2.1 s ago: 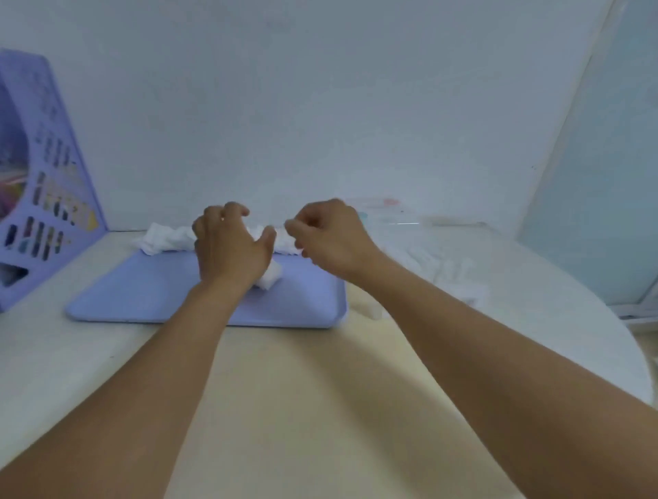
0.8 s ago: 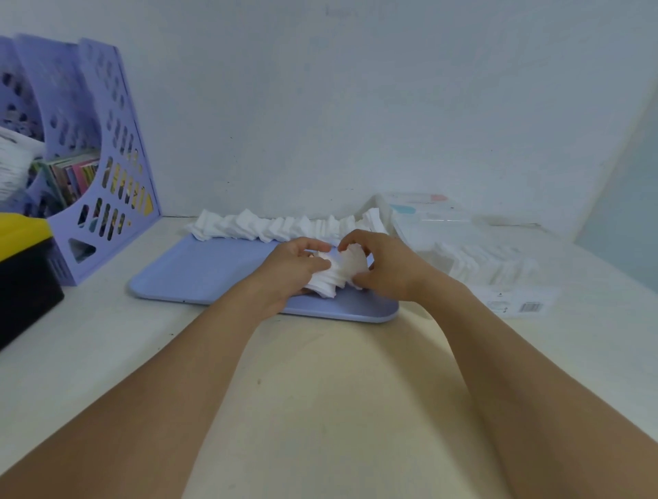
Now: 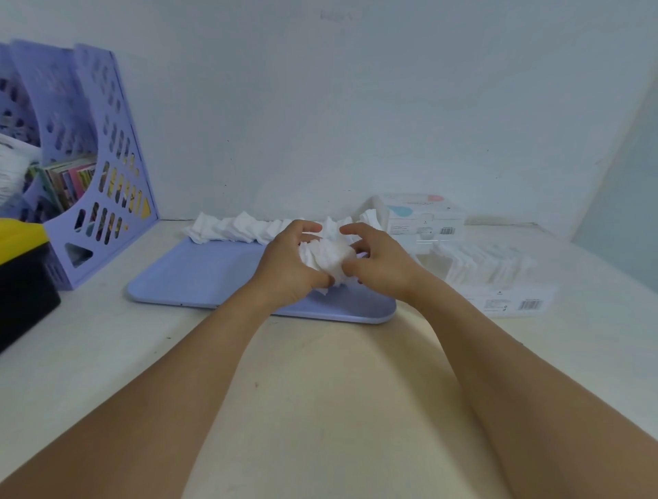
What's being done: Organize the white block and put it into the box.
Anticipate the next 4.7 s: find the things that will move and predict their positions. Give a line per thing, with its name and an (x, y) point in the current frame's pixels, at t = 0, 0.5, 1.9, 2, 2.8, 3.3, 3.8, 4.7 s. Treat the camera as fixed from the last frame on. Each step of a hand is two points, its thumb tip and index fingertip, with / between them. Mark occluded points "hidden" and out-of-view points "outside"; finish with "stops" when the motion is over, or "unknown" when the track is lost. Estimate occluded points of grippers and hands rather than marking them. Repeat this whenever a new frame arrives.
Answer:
stack of white cotton pads: (328, 258) (332, 257) (333, 261) (330, 260) (333, 261) (334, 264) (336, 264) (341, 271)
left hand: (337, 284)/(321, 229) (347, 291)/(328, 225) (308, 263)/(315, 221) (310, 267)/(313, 222) (326, 269)/(316, 225) (338, 255)/(345, 232) (327, 252)/(329, 239) (328, 255)/(340, 239)
right hand: (340, 262)/(339, 228) (343, 258)/(344, 236) (342, 258)/(351, 263) (336, 258)/(346, 263) (333, 281)/(339, 231) (334, 274)/(341, 235) (338, 286)/(334, 249) (348, 264)/(339, 256)

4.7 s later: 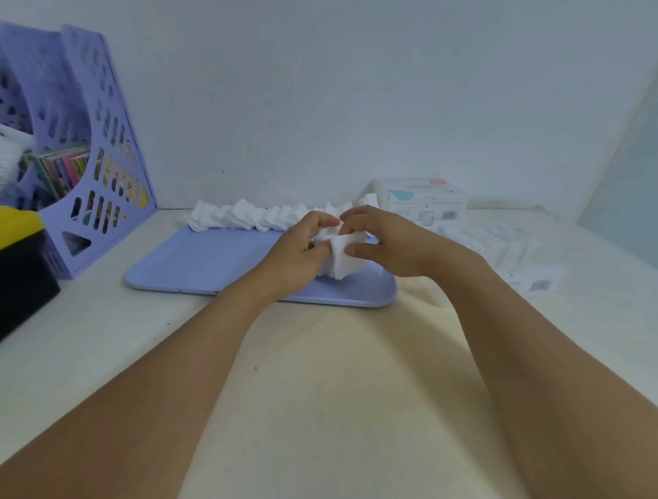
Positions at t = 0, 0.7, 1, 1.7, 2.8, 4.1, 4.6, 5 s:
stack of white cotton pads: (340, 254) (339, 252) (341, 254) (336, 250) (449, 236) (439, 259) hidden hidden
left hand: (328, 239)/(340, 223) (322, 257)/(335, 229) (316, 255)/(330, 230) (333, 279)/(323, 223) (463, 260)/(427, 216) (452, 258)/(435, 260) (444, 254)/(434, 252) (441, 249)/(410, 210)
right hand: (348, 248)/(339, 241) (349, 256)/(347, 235) (352, 259)/(352, 242) (335, 267)/(333, 215) (448, 220)/(451, 215) (438, 247)/(441, 230) (433, 234)/(451, 216) (420, 237)/(441, 237)

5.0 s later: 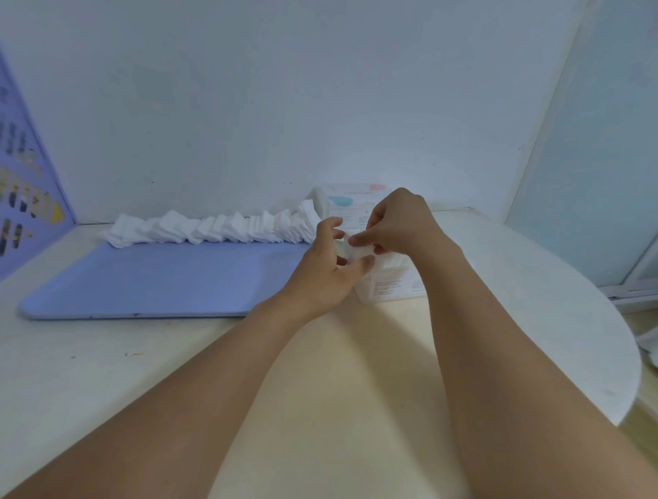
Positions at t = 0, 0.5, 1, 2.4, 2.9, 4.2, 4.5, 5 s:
stack of white cotton pads: (303, 222) (303, 222) hidden (294, 231) (297, 235) (270, 240) (258, 244) (272, 240)
left hand: (373, 254)/(343, 217) (331, 268)/(313, 284) (282, 255)/(291, 270) (264, 260)/(264, 229) (272, 258)/(279, 225) (272, 248)/(269, 235) (273, 254)/(266, 234) (289, 264)/(270, 231)
right hand: (354, 243)/(373, 243) (354, 255)/(349, 250) (280, 242)/(293, 191) (292, 240)/(293, 231) (305, 235)/(295, 229) (290, 215)/(300, 226) (302, 204)/(309, 197) (285, 245)/(289, 237)

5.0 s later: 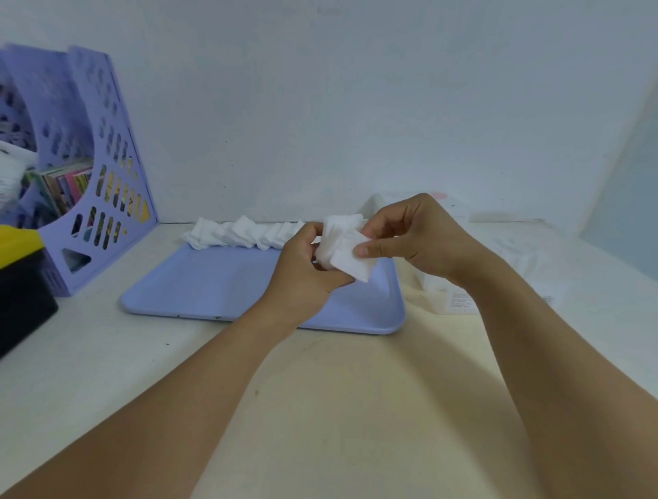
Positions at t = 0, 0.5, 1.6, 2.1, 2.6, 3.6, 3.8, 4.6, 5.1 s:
stack of white cotton pads: (344, 247) (343, 241) (339, 230) (339, 233) (324, 230) (505, 214) (532, 261) (499, 270) hidden
left hand: (361, 272)/(342, 237) (357, 268)/(341, 231) (310, 224)/(322, 217) (325, 226)/(338, 216) (332, 225)/(339, 221) (465, 250)/(460, 217) (502, 288)/(490, 273) (485, 276)/(469, 286) (486, 278)/(467, 289)
right hand: (359, 252)/(363, 244) (356, 254)/(361, 240) (342, 243)/(333, 215) (340, 251)/(343, 225) (326, 243)/(336, 192) (498, 203)/(501, 210) (522, 249)/(527, 257) (492, 273)/(531, 265) (520, 266)/(555, 236)

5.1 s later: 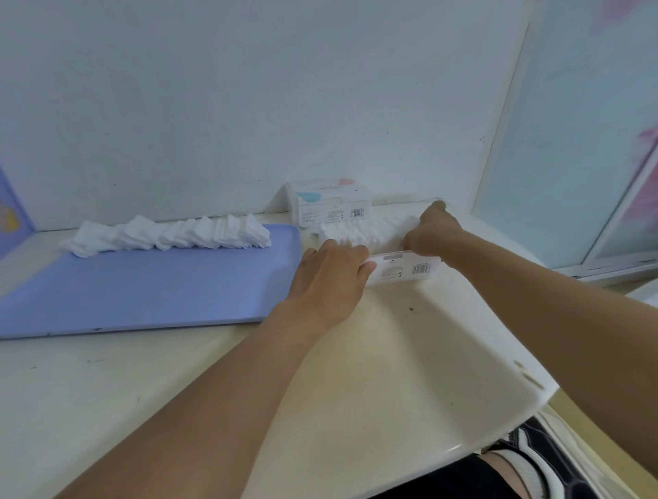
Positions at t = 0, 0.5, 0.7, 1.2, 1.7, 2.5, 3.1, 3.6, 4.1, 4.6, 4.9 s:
stack of white cotton pads: (250, 231) (250, 231) (250, 231) (231, 233) (227, 232) (229, 229) (211, 213) (246, 253) (253, 238) stops
left hand: (371, 256)/(355, 267) (271, 214)/(279, 204) (197, 250)/(204, 228) (214, 263)/(216, 229) (218, 263)/(214, 237) (219, 263)/(217, 230) (197, 197)/(226, 212) (254, 246)/(242, 224) (229, 228)/(252, 234) (221, 211)/(251, 221) (228, 228)/(244, 227)
right hand: (408, 242)/(436, 212) (282, 225)/(291, 201) (228, 255)/(259, 211) (242, 239)/(241, 224) (225, 243)/(240, 229) (255, 227)/(259, 233) (215, 212)/(206, 215) (231, 237)/(234, 235) (253, 217)/(253, 218) (244, 220)/(246, 218) (243, 231)/(247, 226)

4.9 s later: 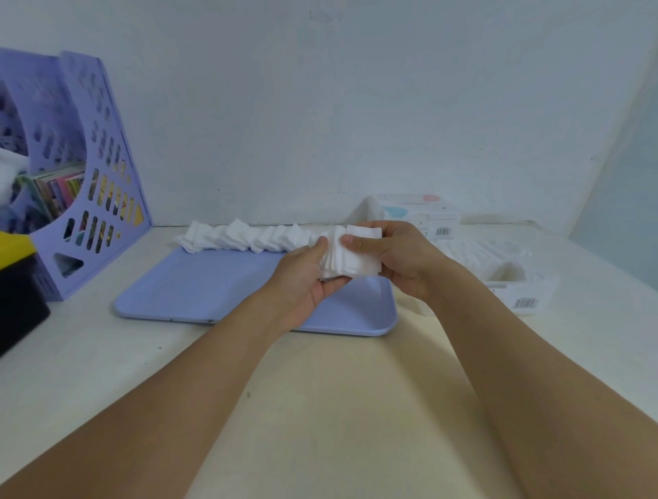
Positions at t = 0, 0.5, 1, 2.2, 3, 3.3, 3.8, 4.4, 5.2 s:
stack of white cotton pads: (349, 252) (349, 239) (350, 247) (351, 250) (348, 252) (343, 254) (331, 247) (327, 242) (329, 256)
left hand: (327, 238)/(338, 238) (313, 238)/(323, 232) (334, 235)/(352, 236) (342, 240)/(354, 240) (343, 247)/(352, 239) (330, 238)/(351, 238) (324, 242)/(345, 236) (320, 209)/(354, 228) (330, 218)/(355, 234)
right hand: (343, 242)/(343, 237) (355, 227)/(356, 217) (352, 237)/(351, 225) (355, 229)/(355, 223) (349, 237)/(352, 236) (345, 232)/(354, 204) (310, 248)/(319, 188) (311, 276)/(319, 206) (313, 290)/(317, 202)

